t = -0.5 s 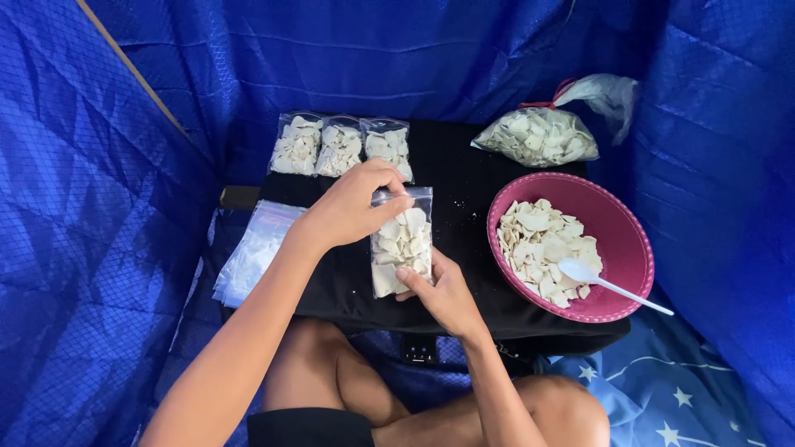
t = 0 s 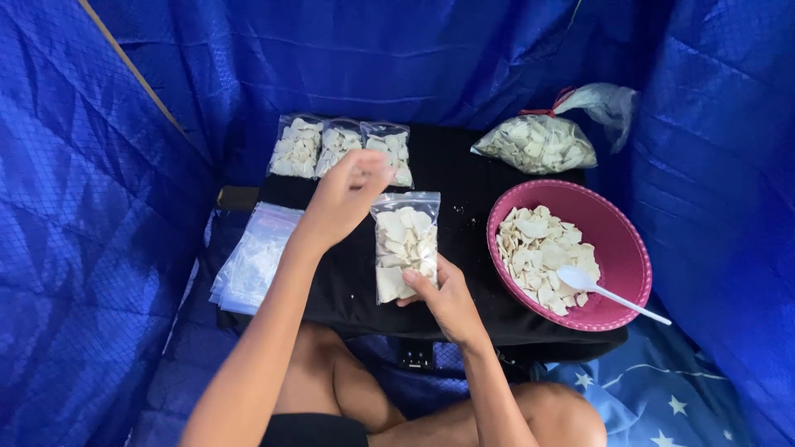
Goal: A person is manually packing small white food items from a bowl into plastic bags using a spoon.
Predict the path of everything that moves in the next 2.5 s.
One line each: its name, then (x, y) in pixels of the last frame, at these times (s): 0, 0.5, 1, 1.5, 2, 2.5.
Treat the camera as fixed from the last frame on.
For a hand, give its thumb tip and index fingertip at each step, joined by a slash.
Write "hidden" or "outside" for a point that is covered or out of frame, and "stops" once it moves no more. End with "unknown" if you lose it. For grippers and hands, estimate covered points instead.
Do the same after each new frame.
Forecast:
small zip bag of white chips: (405, 246) (399, 239) (383, 224) (419, 233) (397, 236) (375, 242)
left hand: (394, 172)/(387, 158) (396, 224)/(402, 234) (387, 213)/(387, 215) (404, 234)/(373, 196) (396, 226)/(396, 213) (372, 226)/(378, 212)
right hand: (399, 269)/(400, 265) (439, 250)/(408, 256) (388, 278)/(413, 227) (408, 268)/(420, 231) (419, 265)/(425, 227) (417, 263)/(429, 227)

